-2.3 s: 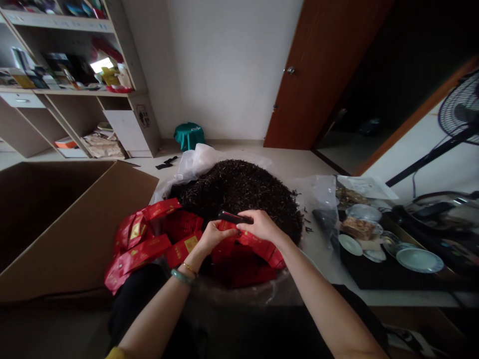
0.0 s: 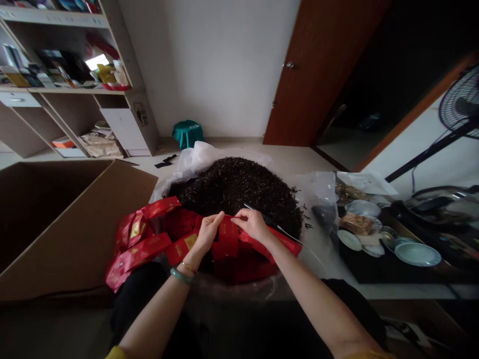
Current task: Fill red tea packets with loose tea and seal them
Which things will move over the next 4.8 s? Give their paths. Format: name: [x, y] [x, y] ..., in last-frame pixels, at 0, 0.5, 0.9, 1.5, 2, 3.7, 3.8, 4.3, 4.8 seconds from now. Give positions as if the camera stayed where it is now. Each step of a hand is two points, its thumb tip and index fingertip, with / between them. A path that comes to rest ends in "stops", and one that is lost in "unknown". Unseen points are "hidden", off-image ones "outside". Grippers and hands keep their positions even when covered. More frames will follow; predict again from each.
red tea packet with gold label: [226, 237] [227, 237] [208, 211] [151, 236] [151, 236] hidden hidden hidden hidden
red tea packet with gold label: hidden hidden hidden [246, 234] [238, 221] [237, 228] [238, 228] [238, 220] [235, 223]
left hand: [224, 212]/[227, 221] [231, 218]/[227, 228] [203, 204]/[211, 203] [231, 218]/[234, 215] [233, 218]/[233, 215] [235, 225]/[240, 219] [234, 225]/[240, 219] [234, 225]/[235, 214] [235, 231]/[233, 212]
right hand: [230, 218]/[232, 223] [231, 218]/[232, 219] [249, 199]/[244, 201] [245, 239]/[247, 230] [239, 220]/[238, 212] [240, 217]/[243, 216] [239, 219]/[245, 227] [239, 218]/[235, 217] [240, 216]/[230, 220]

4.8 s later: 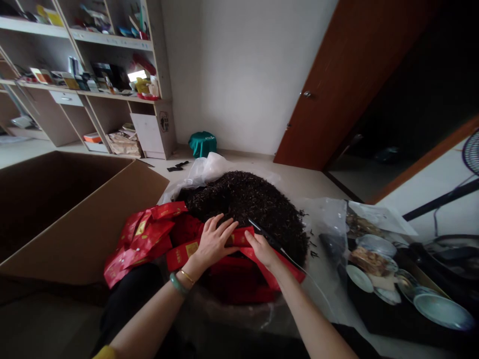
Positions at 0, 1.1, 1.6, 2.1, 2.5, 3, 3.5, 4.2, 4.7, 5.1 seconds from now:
red tea packet with gold label: [238, 237] [236, 243] [231, 236] [227, 233] [219, 225] stops
small black plastic tea tray: hidden hidden [244, 233] [239, 230] [225, 219] [227, 219] [229, 222] [222, 218] stops
left hand: [237, 246]/[238, 226] [232, 249]/[240, 234] [227, 243]/[231, 230] [228, 239]/[230, 226] [219, 230]/[219, 218] [222, 229]/[221, 216] [224, 229]/[221, 216] [220, 224]/[217, 213] [221, 226]/[218, 214] [223, 226]/[221, 215]
right hand: [244, 231]/[234, 233] [241, 231]/[224, 238] [255, 225]/[248, 236] [242, 230]/[242, 215] [215, 219]/[211, 205] [224, 216]/[224, 204] [227, 231]/[226, 223] [219, 213]/[223, 209] [234, 188]/[240, 176] [230, 205]/[233, 195]

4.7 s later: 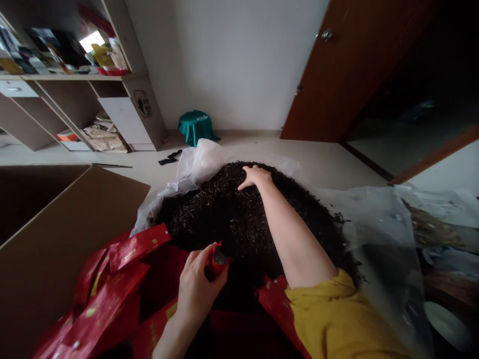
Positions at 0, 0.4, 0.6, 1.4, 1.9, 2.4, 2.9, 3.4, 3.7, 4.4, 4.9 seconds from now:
red tea packet with gold label: [213, 263] [218, 264] [219, 266] [239, 227] [240, 224] [233, 231] [229, 267] [231, 276] [235, 279] stops
small black plastic tea tray: [219, 256] [223, 258] [224, 259] [245, 216] [243, 217] [240, 217] [241, 244] [248, 262] [251, 266] [256, 276] [252, 283]
left hand: [220, 264]/[215, 245] [224, 266]/[219, 247] [225, 265]/[220, 246] [243, 233]/[237, 217] [246, 227]/[240, 211] [239, 235]/[234, 219] [233, 273]/[229, 248] [234, 284]/[233, 263] [239, 289]/[233, 268] [239, 288]/[237, 265] [237, 289]/[238, 265]
right hand: [236, 188]/[243, 169] [232, 221]/[235, 203] [236, 184]/[248, 172] [237, 205]/[241, 196] [251, 187]/[260, 187] [239, 232]/[234, 218] [246, 249]/[240, 232] [263, 273]/[249, 255] [260, 269]/[255, 258] [251, 283]/[246, 266] [252, 284]/[236, 269]

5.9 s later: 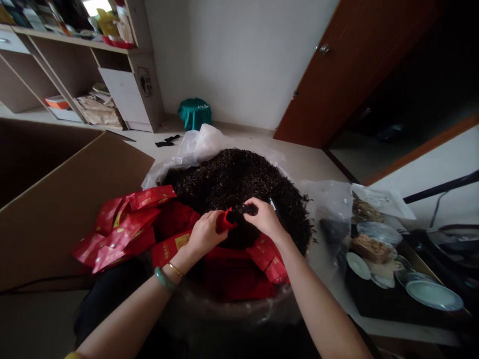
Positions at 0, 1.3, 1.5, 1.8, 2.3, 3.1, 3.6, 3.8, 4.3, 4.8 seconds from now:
red tea packet with gold label: [224, 221] [232, 219] [234, 217] [232, 229] [227, 229] [235, 226] [232, 232] [234, 227] [236, 244] [228, 242]
left hand: [223, 228]/[225, 213] [233, 240]/[230, 230] [231, 236]/[228, 228] [238, 239]/[235, 227] [233, 233]/[235, 223] [238, 231]/[240, 221] [234, 221]/[235, 219] [240, 238]/[237, 221] [240, 260]/[240, 238] [236, 249]/[235, 231]
right hand: [244, 214]/[241, 208] [243, 207]/[245, 217] [245, 207]/[248, 219] [237, 223]/[233, 225] [236, 235]/[231, 229] [239, 220]/[240, 208] [238, 220]/[241, 222] [247, 216]/[244, 214] [246, 246]/[239, 245] [243, 232]/[245, 229]

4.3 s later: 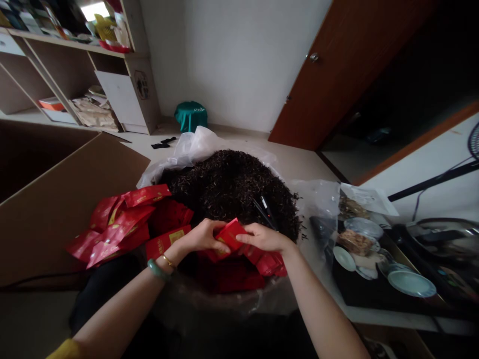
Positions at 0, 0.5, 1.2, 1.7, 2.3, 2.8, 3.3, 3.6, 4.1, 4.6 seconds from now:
black handheld heat sealer: [267, 212] [267, 212] [267, 212] [267, 212] [267, 212] [265, 209] [253, 212] [239, 223] [237, 222] [235, 226]
red tea packet with gold label: [228, 238] [220, 237] [223, 225] [224, 226] [222, 234] [219, 236] [219, 235] [220, 240] [222, 242] [224, 239]
left hand: [231, 253]/[232, 233] [228, 243]/[228, 227] [230, 231]/[224, 217] [226, 222]/[227, 218] [233, 233]/[231, 228] [231, 230]/[229, 226] [231, 231]/[230, 228] [234, 236]/[233, 233] [236, 242]/[234, 236] [236, 243]/[234, 237]
right hand: [236, 239]/[230, 239] [233, 226]/[237, 225] [231, 225]/[224, 215] [235, 220]/[229, 218] [236, 215]/[233, 217] [264, 214]/[268, 203] [258, 219]/[256, 206] [244, 232]/[241, 217] [245, 228]/[240, 221] [241, 234]/[237, 219]

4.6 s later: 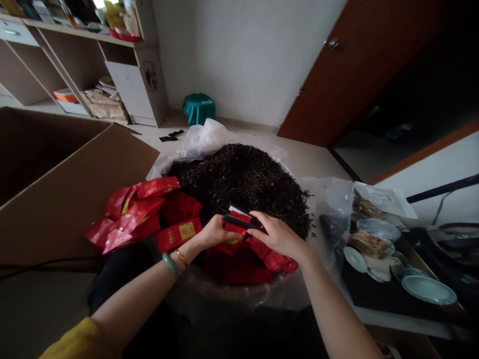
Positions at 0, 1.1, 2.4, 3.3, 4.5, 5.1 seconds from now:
black handheld heat sealer: [244, 220] [247, 221] [269, 219] stops
red tea packet with gold label: [234, 232] [232, 235] [229, 236] [166, 171] [154, 197] [154, 197]
red tea packet with gold label: hidden hidden hidden [223, 246] [233, 235] [235, 219]
left hand: [245, 237]/[243, 232] [245, 236]/[240, 233] [234, 212]/[233, 226] [149, 178]/[149, 179] [239, 225]/[240, 224] [231, 224]/[234, 205]
right hand: [250, 228]/[246, 214] [253, 226]/[248, 219] [241, 219]/[242, 225] [236, 248]/[234, 246] [243, 218]/[244, 220] [240, 218]/[238, 214]

